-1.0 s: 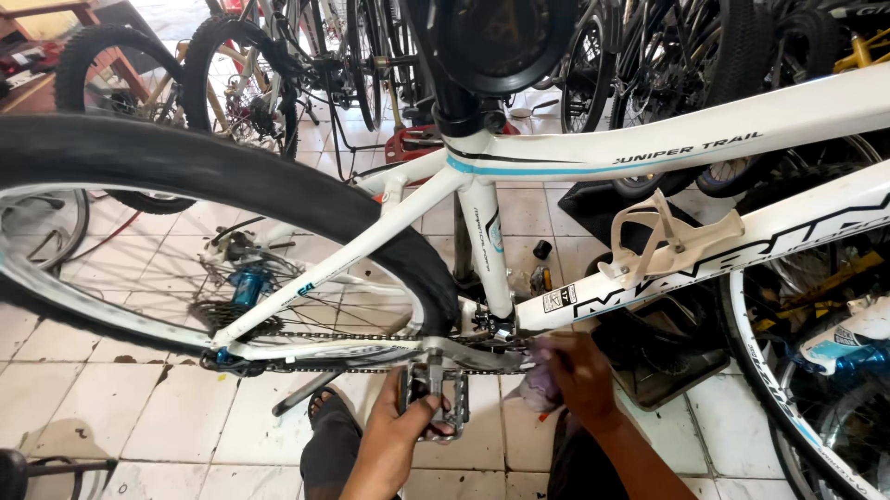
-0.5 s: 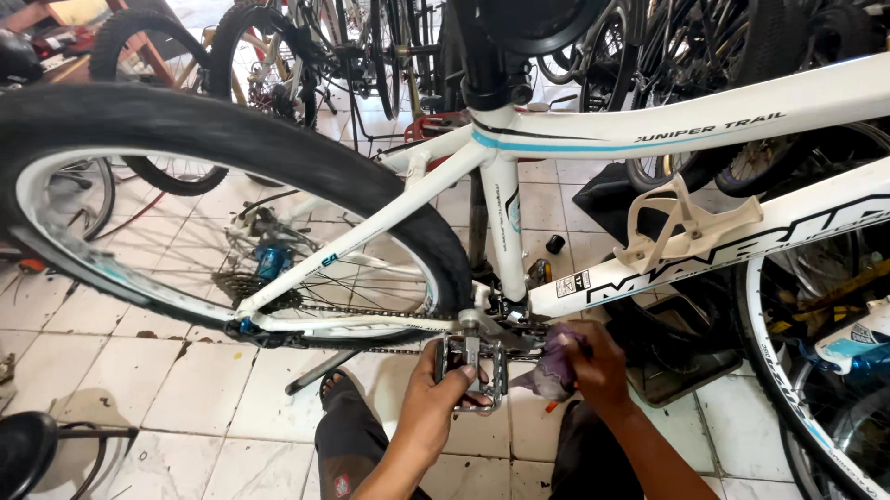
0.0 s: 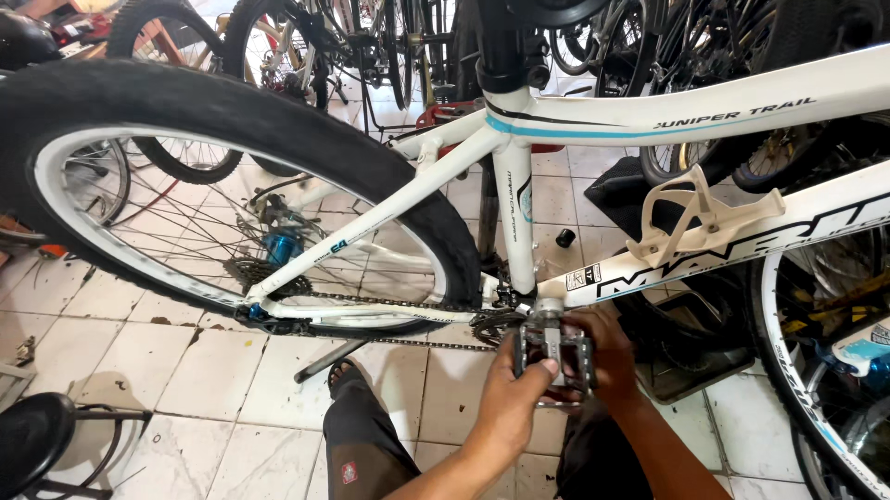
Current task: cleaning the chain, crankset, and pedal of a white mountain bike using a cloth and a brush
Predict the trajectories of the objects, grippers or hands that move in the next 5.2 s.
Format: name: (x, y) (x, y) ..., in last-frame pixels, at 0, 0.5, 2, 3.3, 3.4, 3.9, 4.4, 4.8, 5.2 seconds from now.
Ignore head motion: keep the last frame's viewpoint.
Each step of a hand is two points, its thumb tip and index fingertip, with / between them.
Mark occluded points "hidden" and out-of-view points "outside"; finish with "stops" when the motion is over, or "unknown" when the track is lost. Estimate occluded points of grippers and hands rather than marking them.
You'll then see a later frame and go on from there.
metal bike pedal with crank arm: (553, 362) (578, 368) (663, 412) (515, 402) (511, 404) (483, 398) (433, 387) (415, 379) (409, 369)
purple cloth with small orange brush: (576, 362) (593, 370) (577, 395) (556, 374) (556, 379) (551, 377) (547, 365) stops
left hand: (553, 364)/(548, 336) (575, 369)/(574, 337) (666, 410)/(650, 382) (515, 408)/(511, 392) (508, 413)/(503, 399) (484, 404)/(476, 387) (433, 393)/(424, 376) (413, 379)/(404, 359) (407, 367)/(403, 353)
right hand: (568, 339)/(564, 323) (577, 342)/(573, 328) (596, 347)/(585, 345) (583, 341)/(575, 338) (587, 349)/(582, 345) (561, 324)/(558, 313) (564, 321)/(558, 317) (559, 324)/(552, 310) (563, 325)/(554, 308)

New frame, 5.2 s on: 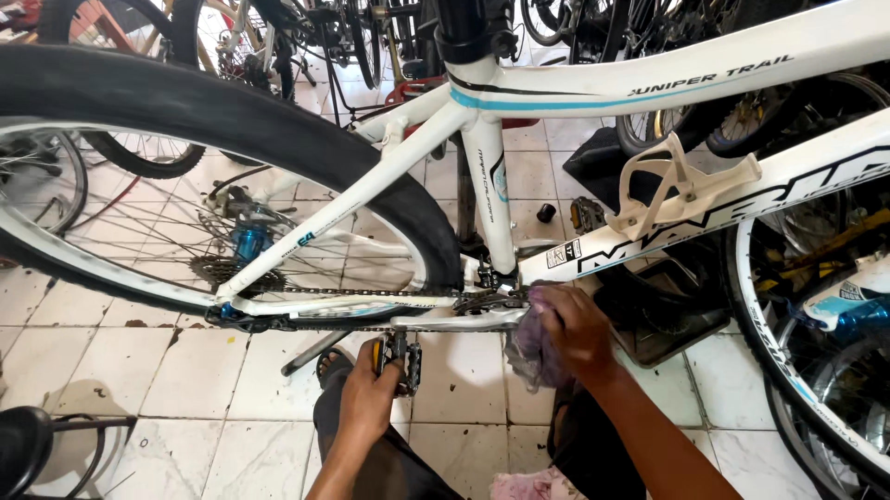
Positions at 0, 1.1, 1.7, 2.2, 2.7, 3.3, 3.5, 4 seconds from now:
metal bike pedal with crank arm: (398, 362) (403, 356) (405, 355) (416, 351) (428, 350) (448, 348) stops
left hand: (396, 361)/(391, 347) (400, 355)/(394, 338) (400, 353)/(400, 334) (410, 349)/(411, 334) (423, 348)/(425, 333) (439, 344)/(441, 330) stops
right hand: (550, 306)/(539, 290) (556, 303)/(548, 291) (527, 298)/(522, 285) (543, 298)/(536, 290) (536, 301)/(532, 291) (541, 305)/(537, 292) (551, 314)/(544, 298) (536, 305)/(529, 293)

